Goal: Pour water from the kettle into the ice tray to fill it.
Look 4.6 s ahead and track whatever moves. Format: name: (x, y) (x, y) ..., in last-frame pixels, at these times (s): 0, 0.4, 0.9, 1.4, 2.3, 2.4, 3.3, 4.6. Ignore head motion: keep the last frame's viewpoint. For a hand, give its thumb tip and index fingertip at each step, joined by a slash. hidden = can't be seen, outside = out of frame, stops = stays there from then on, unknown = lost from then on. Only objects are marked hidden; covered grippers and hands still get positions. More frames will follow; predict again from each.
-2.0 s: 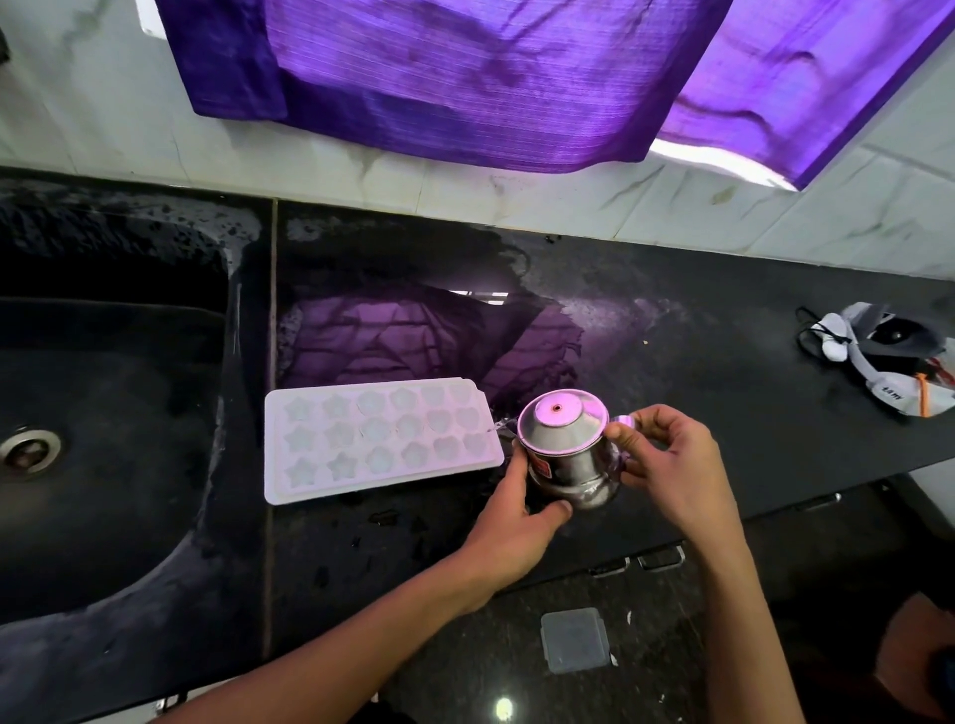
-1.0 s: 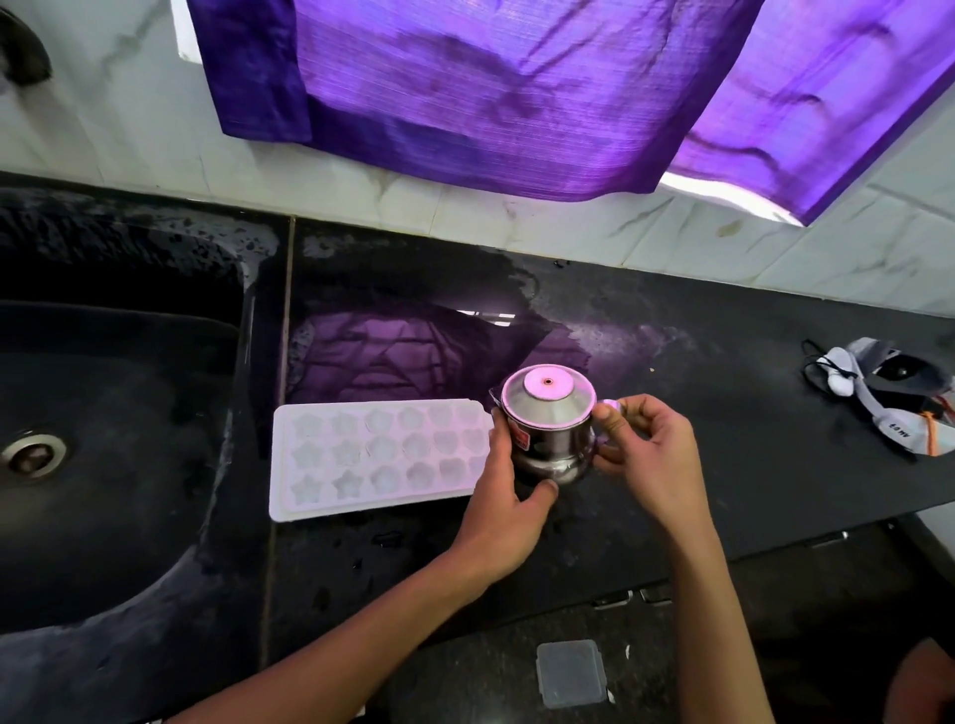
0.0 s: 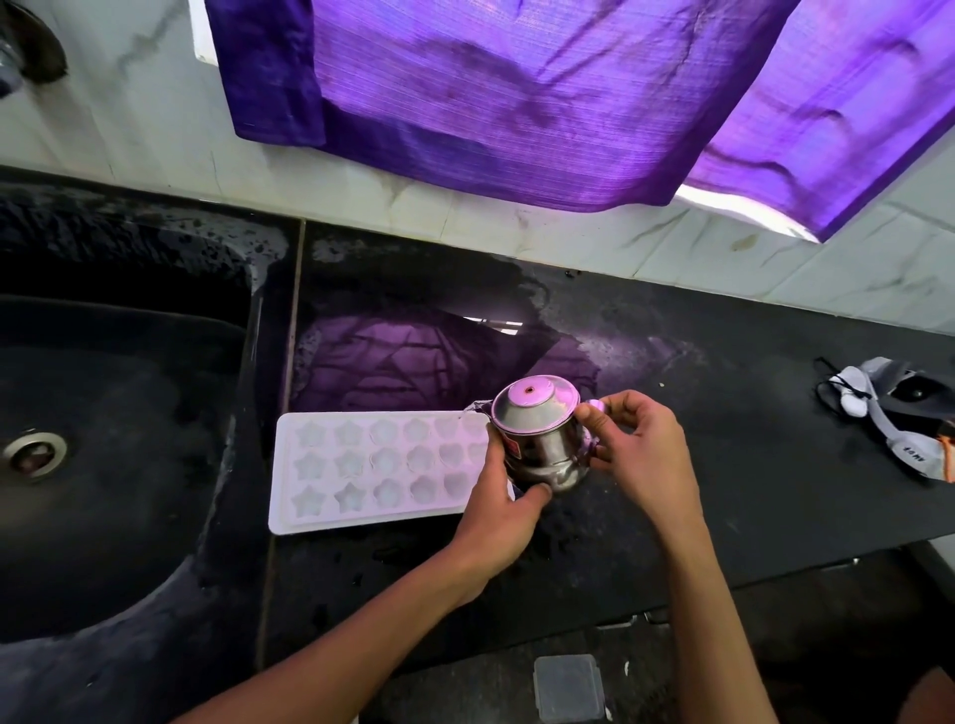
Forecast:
small steel kettle: (542, 431) (548, 429) (554, 457) (557, 459) (556, 482) (558, 487) (565, 482) (510, 424)
left hand: (551, 486)/(512, 406) (554, 488)/(508, 404) (565, 524)/(519, 430) (563, 524)/(524, 432) (580, 565)/(520, 457) (581, 571)/(523, 466) (581, 566)/(529, 464) (529, 485)/(481, 407)
right hand: (575, 403)/(586, 418) (592, 411)/(597, 423) (588, 430)/(602, 443) (593, 429)/(606, 445) (596, 459)/(610, 471) (594, 460)/(608, 472) (599, 454)/(614, 465) (535, 389)/(547, 397)

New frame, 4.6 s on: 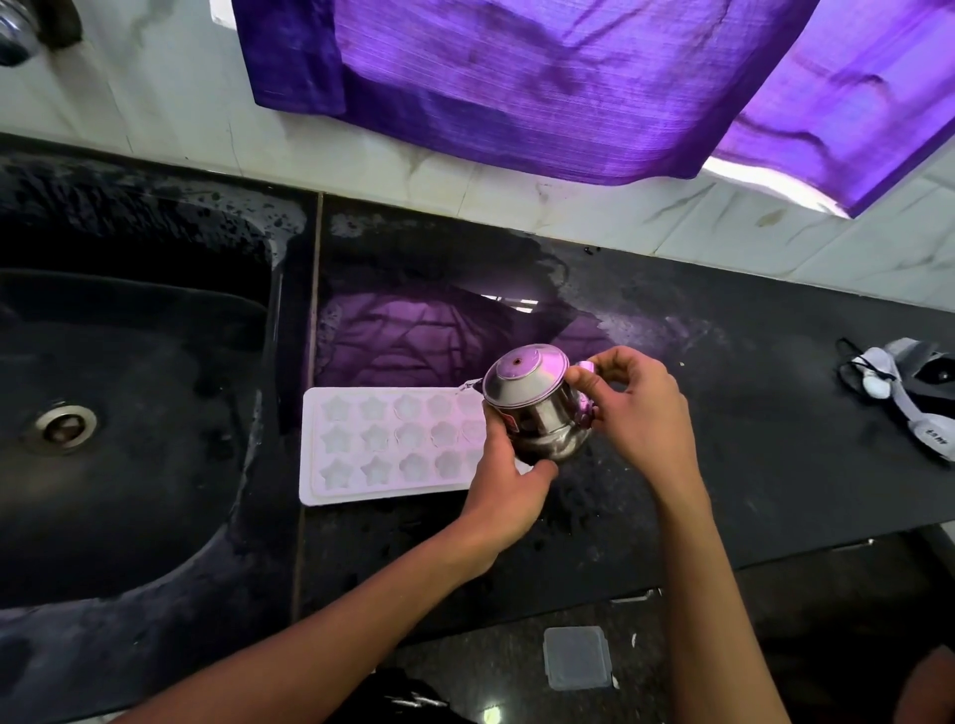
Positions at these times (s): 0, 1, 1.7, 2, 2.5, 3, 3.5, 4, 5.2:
small steel kettle: (537, 400) (548, 420) (551, 418) (553, 418) (562, 443) (564, 452) (574, 447) (551, 400) (515, 382)
left hand: (556, 461)/(507, 383) (564, 487)/(516, 399) (568, 487)/(513, 394) (570, 490)/(508, 396) (590, 516)/(525, 419) (589, 526)/(531, 431) (602, 523)/(530, 420) (578, 468)/(507, 373) (541, 439)/(477, 361)
right hand: (564, 364)/(575, 373) (576, 385)/(590, 397) (585, 387)/(602, 404) (596, 395)/(608, 409) (595, 409)/(610, 416) (593, 416)/(610, 428) (611, 414)/(623, 425) (596, 369)/(604, 381) (550, 351)/(561, 362)

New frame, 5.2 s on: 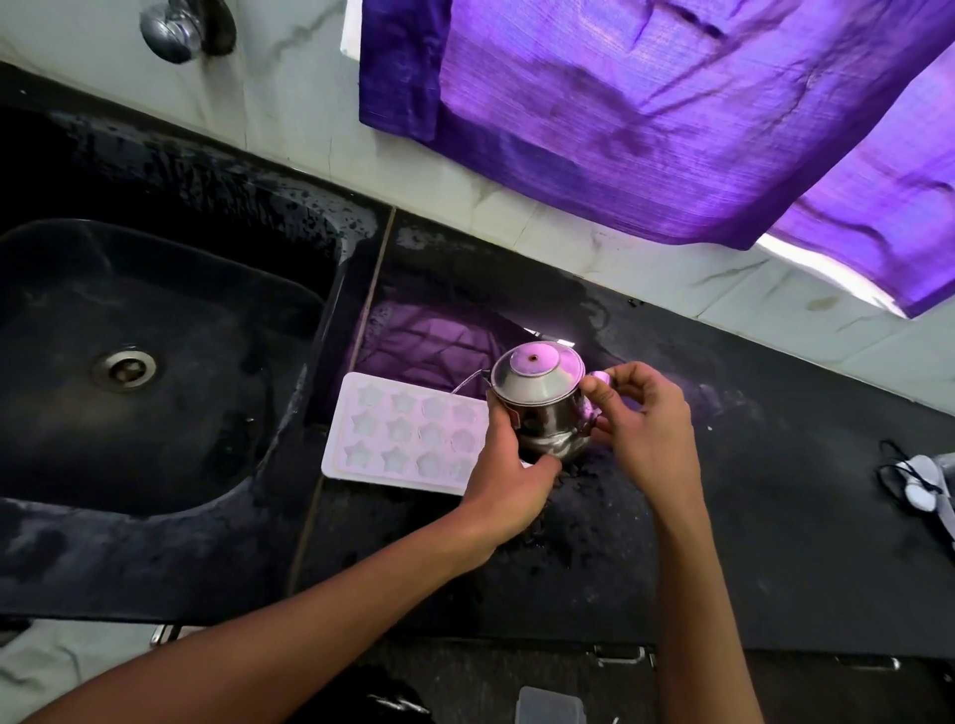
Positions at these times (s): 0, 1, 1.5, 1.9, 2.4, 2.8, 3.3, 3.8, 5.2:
small steel kettle: (543, 399) (538, 435) (543, 436) (545, 431) (547, 449) (553, 450) (561, 449) (561, 431) (500, 380)
left hand: (558, 457)/(510, 373) (570, 492)/(521, 413) (575, 492)/(525, 410) (569, 505)/(506, 403) (577, 529)/(517, 422) (581, 530)/(521, 426) (592, 532)/(528, 424) (591, 515)/(524, 400) (532, 441)/(482, 366)
right hand: (581, 374)/(590, 386) (570, 400)/(583, 409) (578, 403)/(593, 414) (586, 406)/(598, 416) (584, 415)/(599, 429) (591, 415)/(606, 431) (599, 416)/(614, 429) (609, 403)/(612, 411) (527, 340)/(543, 353)

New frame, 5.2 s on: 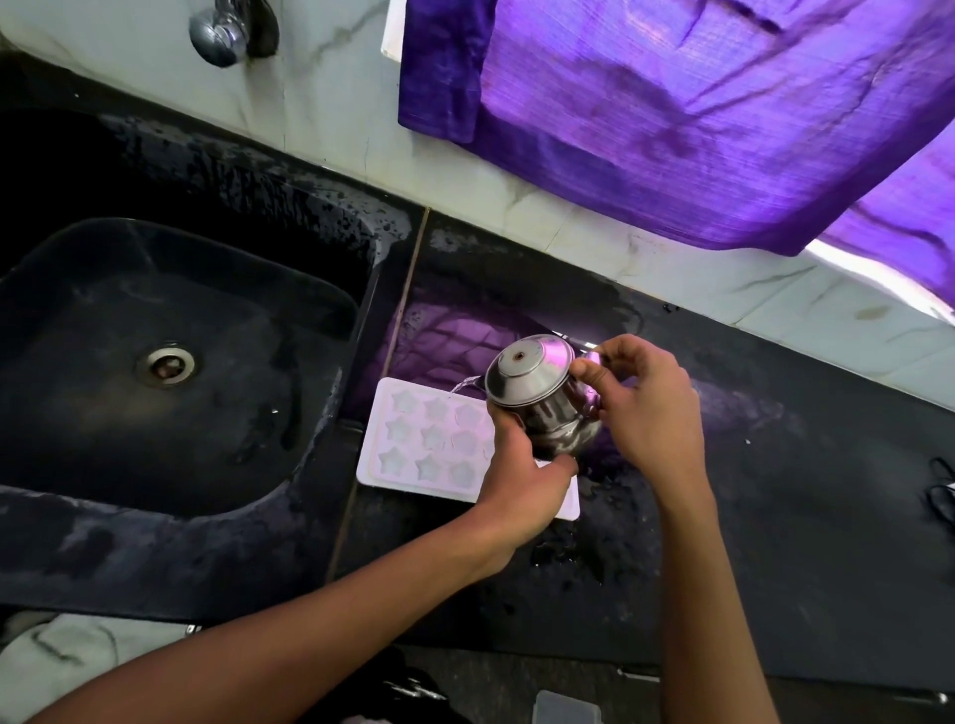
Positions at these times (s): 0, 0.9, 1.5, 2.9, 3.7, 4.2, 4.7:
small steel kettle: (540, 393) (540, 419) (545, 425) (549, 456) (546, 440) (509, 397) (498, 386)
left hand: (572, 457)/(520, 377) (575, 494)/(524, 409) (581, 500)/(527, 415) (603, 540)/(526, 431) (608, 539)/(506, 415) (550, 467)/(488, 383) (539, 446)/(488, 377)
right hand: (570, 353)/(586, 367) (566, 381)/(585, 389) (572, 385)/(590, 389) (584, 410)/(595, 415) (590, 399)/(600, 411) (539, 355)/(553, 364) (520, 342)/(536, 348)

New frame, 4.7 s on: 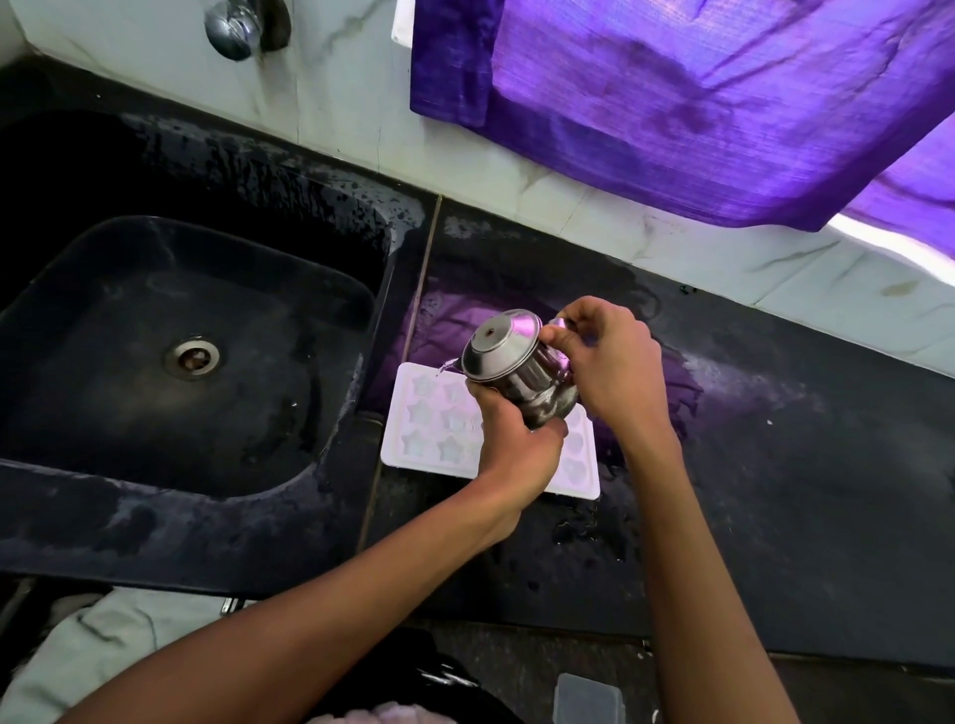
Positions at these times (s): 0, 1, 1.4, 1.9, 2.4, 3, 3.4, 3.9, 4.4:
small steel kettle: (518, 366) (516, 373) (517, 389) (524, 393) (524, 408) (523, 425) (523, 424) (519, 400) (547, 323)
left hand: (560, 424)/(508, 358) (572, 444)/(486, 364) (567, 456)/(501, 381) (569, 462)/(495, 382) (576, 476)/(491, 398) (577, 491)/(506, 419) (578, 489)/(501, 413) (572, 471)/(472, 382) (544, 383)/(533, 320)
right hand: (539, 322)/(555, 328) (547, 330)/(556, 335) (538, 342)/(550, 344) (550, 350)/(564, 357) (550, 367)/(562, 371) (543, 380)/(561, 386) (545, 381)/(561, 386) (561, 360)/(570, 375) (609, 321)/(595, 318)

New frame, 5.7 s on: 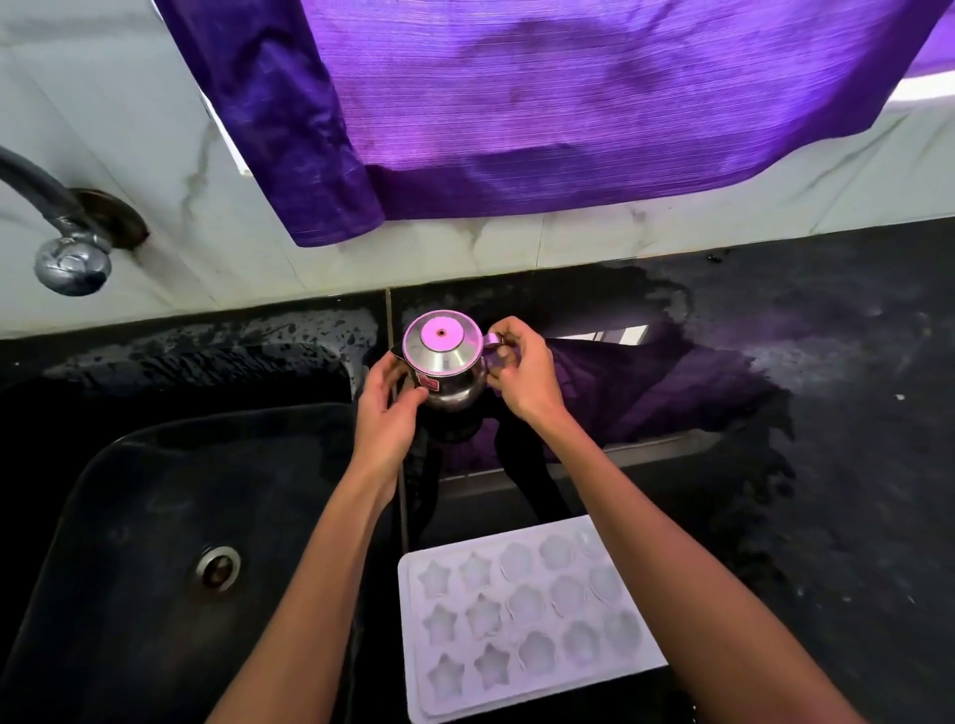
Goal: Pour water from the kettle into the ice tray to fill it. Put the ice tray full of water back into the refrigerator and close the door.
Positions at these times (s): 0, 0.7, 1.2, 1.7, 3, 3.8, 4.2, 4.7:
white ice tray: (528, 612) (528, 612) (548, 611) (536, 622) hidden hidden hidden hidden
left hand: (423, 389)/(402, 347) (374, 555)/(361, 499) (391, 686)/(382, 620) (391, 716)/(395, 656) unknown
right hand: (504, 366)/(485, 347) (582, 436)/(570, 406) (697, 579)/(677, 538) (672, 590)/(654, 557) unknown

